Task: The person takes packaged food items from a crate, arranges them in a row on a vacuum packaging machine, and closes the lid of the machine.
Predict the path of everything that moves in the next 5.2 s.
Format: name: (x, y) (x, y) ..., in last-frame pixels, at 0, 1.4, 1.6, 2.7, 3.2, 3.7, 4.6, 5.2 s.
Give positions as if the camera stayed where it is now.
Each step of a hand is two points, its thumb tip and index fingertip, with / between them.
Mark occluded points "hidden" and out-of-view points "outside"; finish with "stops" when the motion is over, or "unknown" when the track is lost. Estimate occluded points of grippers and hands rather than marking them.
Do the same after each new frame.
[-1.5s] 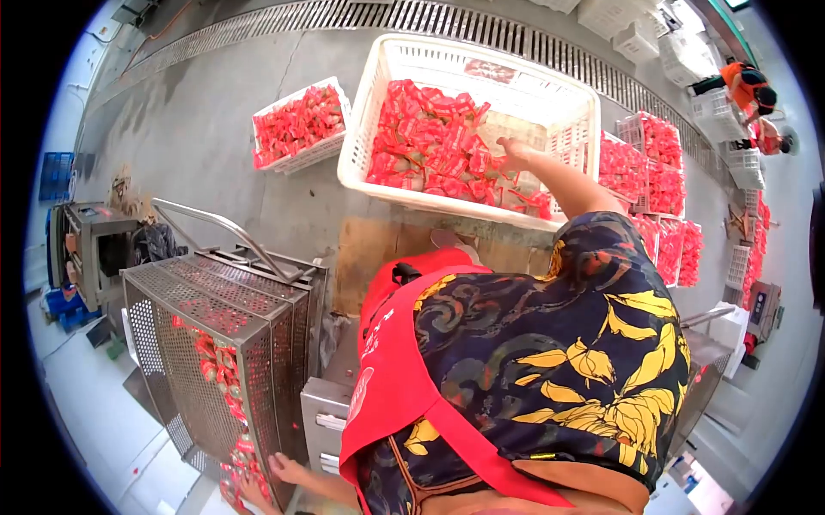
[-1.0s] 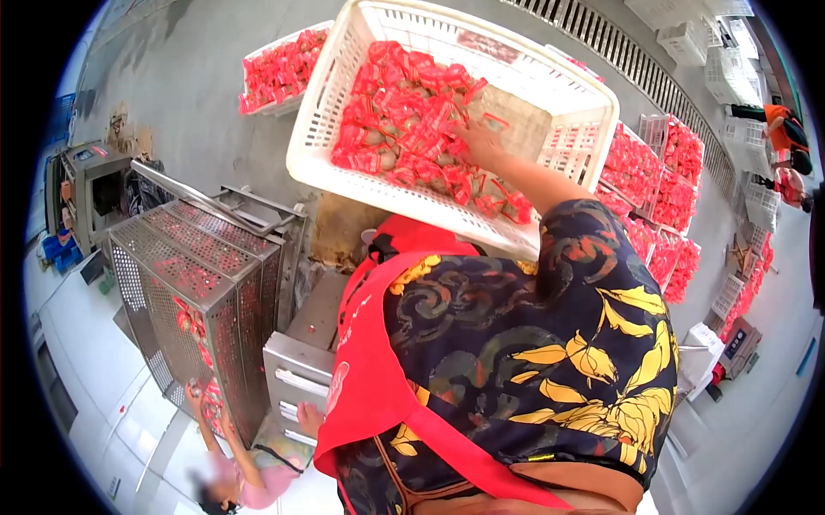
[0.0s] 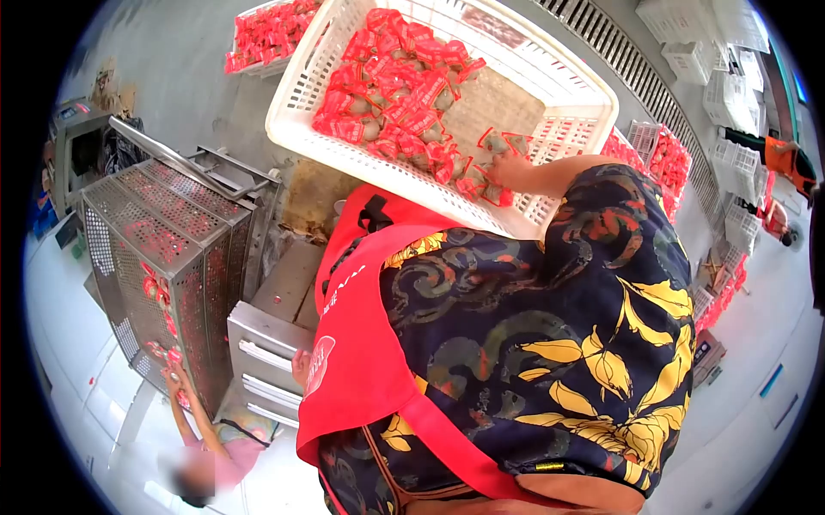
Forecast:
bunch of red food packets: (505, 147) (443, 98) (315, 216) (327, 401) (337, 403) stops
red food packet: hidden hidden hidden (318, 403) (265, 373) (267, 370) (258, 361) (255, 360)
right hand: (507, 181)/(494, 173) (423, 148)/(415, 127) (315, 280)/(296, 272) (305, 422)/(302, 418) (257, 378)/(257, 370) (256, 371)/(257, 370) (245, 360)/(245, 365) (242, 358)/(241, 361)

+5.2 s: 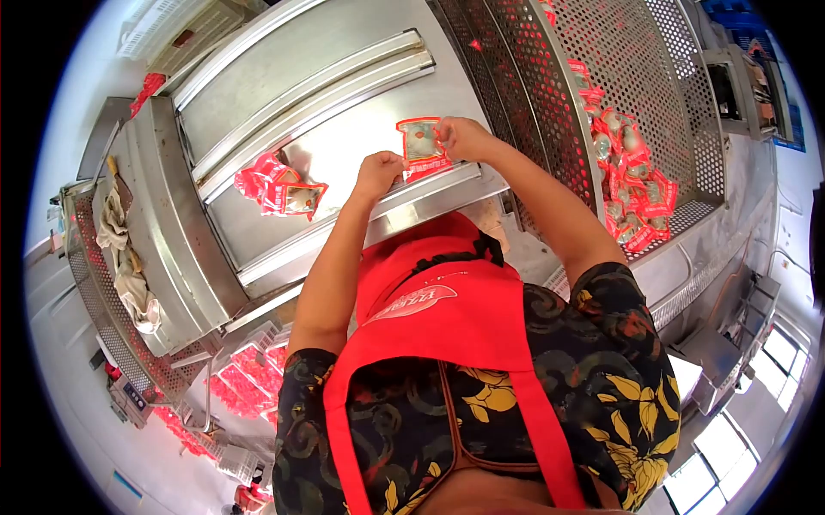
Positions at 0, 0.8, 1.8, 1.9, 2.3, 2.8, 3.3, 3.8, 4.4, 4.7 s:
red food packet: (423, 147) (439, 154) (441, 155) stops
red food packet: hidden hidden hidden hidden (296, 199) (280, 204) (345, 192) (369, 164) (390, 176) (389, 169)
left hand: (409, 164)/(405, 166) (421, 171)/(420, 175) (423, 172)/(420, 176) (423, 172)/(419, 177) (424, 183)/(418, 167) (322, 230)/(323, 222) (329, 200)/(335, 202) (349, 179)/(352, 178) (360, 195)/(362, 196) (318, 211)/(321, 209)
right hand: (447, 156)/(444, 141) (473, 181)/(470, 176) (471, 164)/(471, 178) (471, 163)/(470, 177) (473, 165)/(490, 177) (295, 194)/(295, 190) (357, 180)/(360, 177) (397, 159)/(394, 149) (411, 200)/(413, 196) (340, 194)/(340, 184)

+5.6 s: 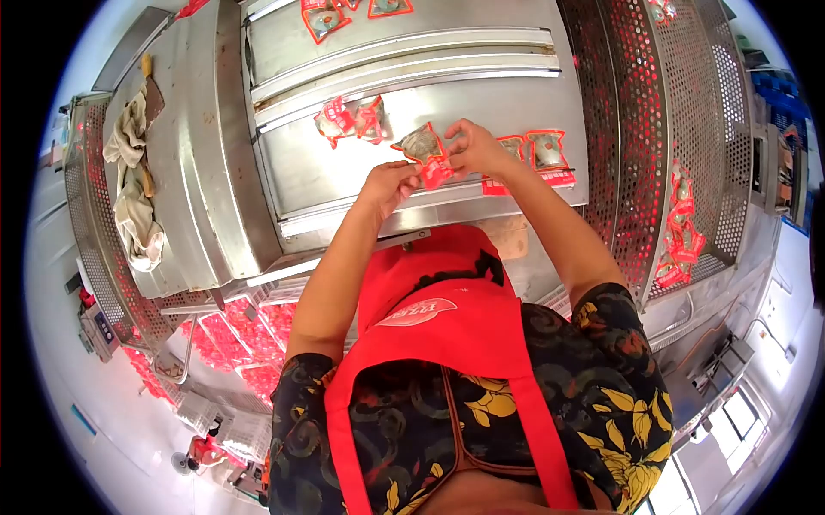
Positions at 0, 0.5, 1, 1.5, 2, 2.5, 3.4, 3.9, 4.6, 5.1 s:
red food packet: (424, 153) (439, 155) (440, 159) (433, 155) (428, 156) (447, 158) (462, 166) stops
red food packet: hidden hidden hidden hidden hidden (368, 121) (385, 151) (394, 166) (396, 164) (399, 173)
left hand: (417, 166)/(418, 164) (414, 167)/(408, 152) (426, 173)/(410, 148) (419, 169)/(405, 144) (412, 175)/(409, 154) (426, 171)/(424, 168) (370, 160)/(373, 156) (375, 181)/(376, 165) (379, 178)/(378, 166) (382, 169)/(379, 171)
right hand: (447, 160)/(446, 138) (470, 168)/(469, 153) (473, 167)/(472, 161) (473, 164)/(472, 153) (459, 159)/(461, 137) (463, 192)/(462, 181) (397, 148)/(403, 150) (420, 170)/(418, 160) (421, 171)/(420, 157) (419, 204)/(418, 192)

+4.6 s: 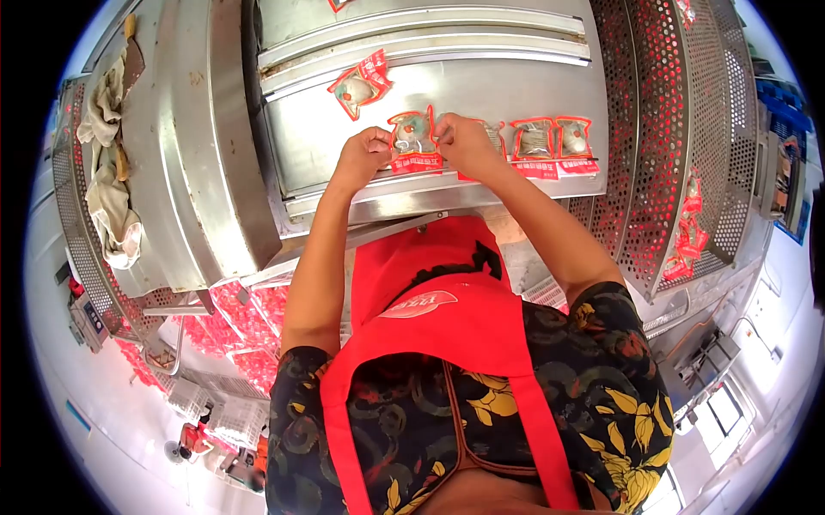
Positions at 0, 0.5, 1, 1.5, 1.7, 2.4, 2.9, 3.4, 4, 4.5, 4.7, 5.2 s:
red food packet: (414, 140) (419, 151) (422, 163) stops
red food packet: (360, 85) (360, 85) (366, 121) (350, 142) (352, 148) (370, 163) (366, 175) stops
red food packet: hidden hidden hidden hidden hidden hidden hidden hidden hidden hidden (493, 417) (470, 295)
left hand: (393, 156)/(393, 142) (398, 146)/(394, 148) (361, 133)/(362, 129) (343, 162)/(339, 144) (343, 164)/(337, 143) (377, 198)/(375, 193) (401, 265)/(397, 254) (406, 300)/(406, 294) (397, 287)/(397, 284) (379, 283)/(382, 281) (383, 283)/(386, 280) (402, 263)/(425, 270)
right hand: (441, 149)/(441, 135) (440, 186)/(440, 173) (417, 129)/(419, 119) (390, 141)/(383, 125) (390, 149)/(384, 131) (500, 255)/(504, 242) (556, 430)/(558, 429) (477, 385)/(473, 387) (464, 387)/(462, 384) (472, 392)/(471, 390) (495, 420)/(496, 419) (474, 313)/(467, 304)

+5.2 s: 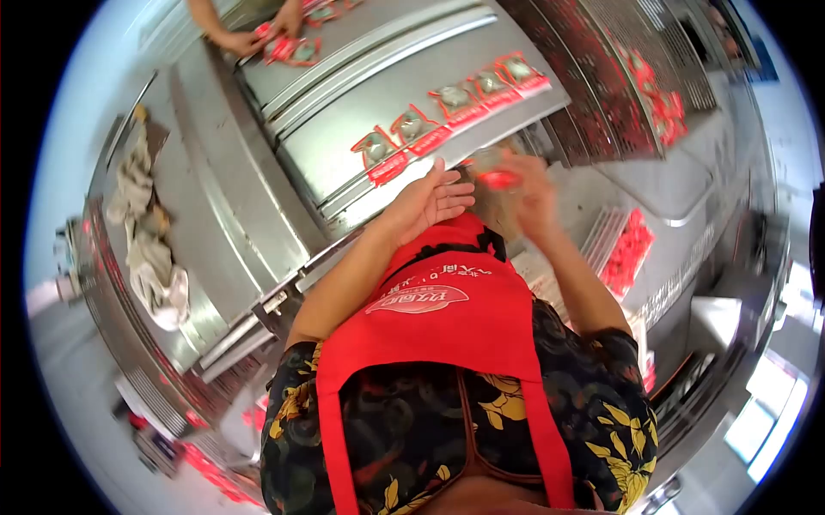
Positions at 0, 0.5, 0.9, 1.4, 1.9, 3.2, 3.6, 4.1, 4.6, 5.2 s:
red food packet: (494, 169) (367, 151) (354, 151) (327, 168) (329, 167) (336, 173) (336, 166) (338, 175) (333, 185) (336, 185)
left hand: (431, 167)/(453, 177) (353, 148)/(353, 152) (335, 163)/(332, 163) (309, 186)/(300, 173) (313, 183)/(307, 174) (329, 210)/(323, 197) (329, 294)/(327, 286) (304, 321)/(303, 314) (294, 333)/(293, 326) (289, 341)/(290, 336)
right hand: (507, 188)/(495, 173) (379, 135)/(382, 138) (365, 134)/(365, 133) (345, 159)/(343, 157) (344, 159)/(342, 157) (353, 164)/(343, 162) (348, 188)/(343, 183) (349, 204)/(342, 202) (349, 214)/(340, 213) (396, 184)/(384, 175)

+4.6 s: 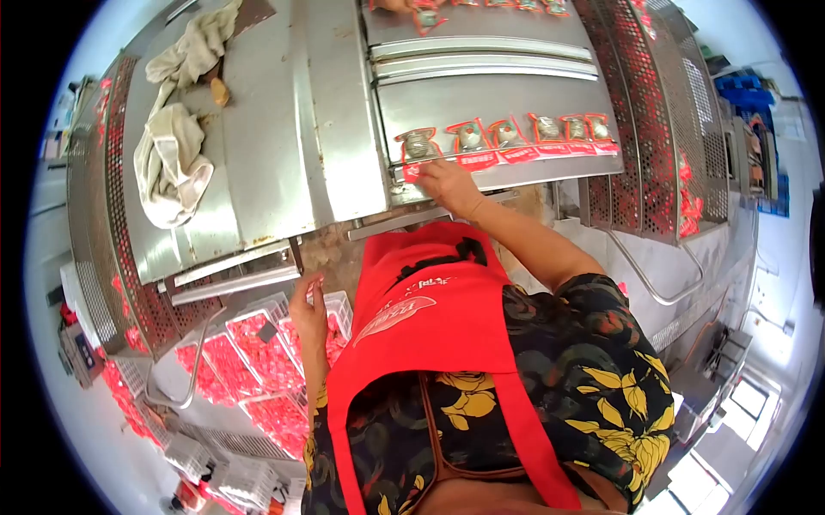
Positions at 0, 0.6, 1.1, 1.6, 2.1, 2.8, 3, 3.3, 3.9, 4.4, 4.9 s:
steel vacuum machine lid: (255, 129) (255, 129) (255, 129) (255, 129) (255, 129) (255, 129) (255, 129) (255, 129) (255, 129) (255, 129) (257, 104)
left hand: (317, 285)/(319, 276) (302, 292)/(305, 286) (307, 290)/(310, 286) (320, 284)/(323, 281) (348, 267)/(352, 263) (356, 268)/(358, 262) (337, 277)/(337, 272) (284, 289)/(283, 281) (255, 313)/(255, 304) (208, 305)/(193, 287) (191, 295)/(186, 289)
right hand: (432, 185)/(424, 180) (490, 178)/(485, 165) (518, 167)/(516, 153) (553, 164)/(550, 153) (586, 161)/(585, 152) (615, 156)/(615, 152) (611, 160)/(610, 155) (538, 170)/(537, 160) (444, 182)/(441, 174) (463, 192)/(458, 172) (558, 227)/(558, 220)

